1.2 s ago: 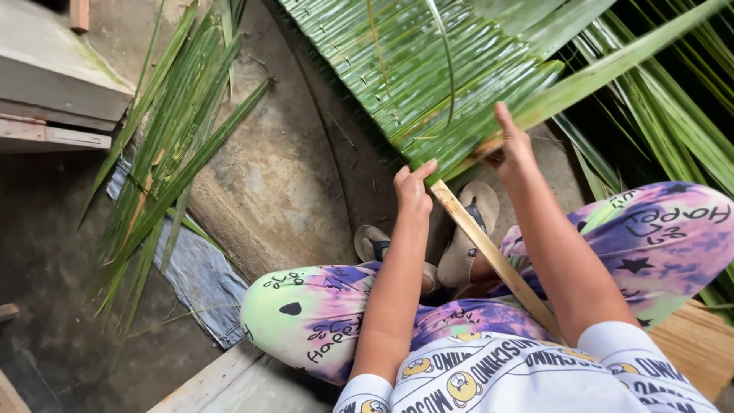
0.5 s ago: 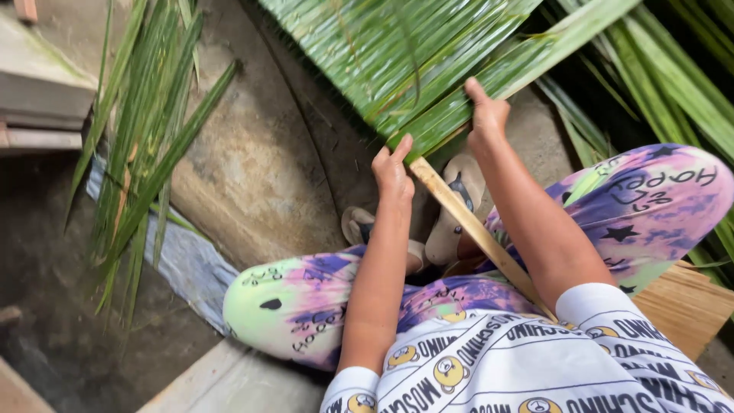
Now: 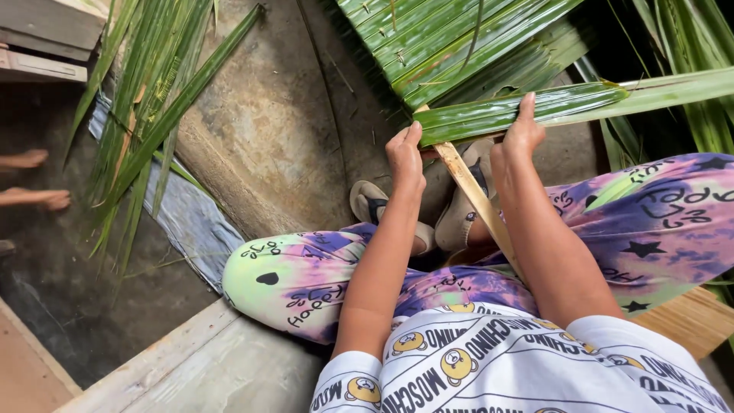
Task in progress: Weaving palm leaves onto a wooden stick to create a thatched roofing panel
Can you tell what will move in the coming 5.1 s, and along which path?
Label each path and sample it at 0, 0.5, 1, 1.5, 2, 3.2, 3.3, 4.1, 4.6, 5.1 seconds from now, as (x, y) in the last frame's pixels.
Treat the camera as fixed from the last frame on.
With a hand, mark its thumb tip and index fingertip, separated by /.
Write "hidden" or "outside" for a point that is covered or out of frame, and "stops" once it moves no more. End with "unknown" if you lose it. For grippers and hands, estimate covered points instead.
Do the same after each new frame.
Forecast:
long folded green palm leaf: (550, 106) (553, 91) (552, 133) (552, 135) (564, 111) (554, 82) (554, 75) (551, 57) (536, 55) (532, 60)
left hand: (416, 121)/(425, 126) (417, 107)/(420, 112) (419, 124)/(430, 139) (418, 128)/(424, 133) (429, 118)/(420, 111) (415, 129)/(421, 135) (415, 129)/(423, 137) (415, 119)/(420, 127) (424, 106)/(419, 110) (425, 103)/(416, 104)
right hand: (535, 90)/(530, 107) (534, 80)/(535, 96) (533, 113)/(530, 129) (531, 114)/(527, 132) (532, 102)/(527, 117) (524, 76)/(516, 89) (522, 74)/(512, 83) (529, 61)/(510, 86) (491, 62)/(499, 91) (438, 94)/(451, 109)

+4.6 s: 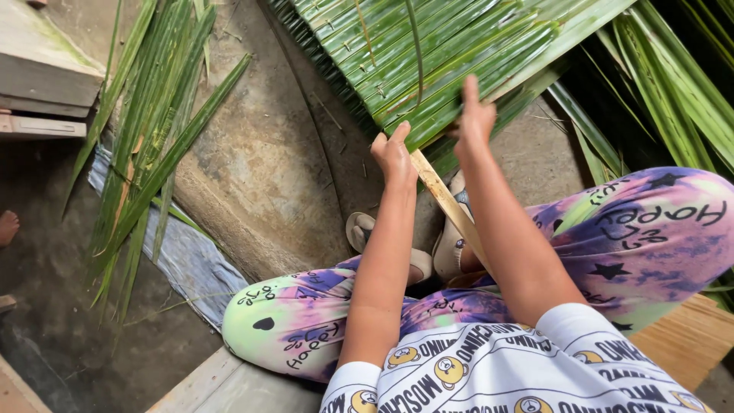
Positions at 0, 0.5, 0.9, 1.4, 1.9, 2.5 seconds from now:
thin green stitching strip: (419, 53) (419, 53) (419, 53) (429, 38) (422, 49) (382, 89)
left hand: (404, 125)/(400, 129) (404, 122)/(396, 123) (397, 93)/(393, 90) (399, 90)/(396, 83) (366, 51)/(369, 54) (401, 121)/(395, 120)
right hand: (465, 78)/(478, 103) (418, 112)/(433, 124) (420, 116)/(434, 127) (421, 122)/(424, 130) (425, 120)/(427, 121) (425, 105)/(435, 114)

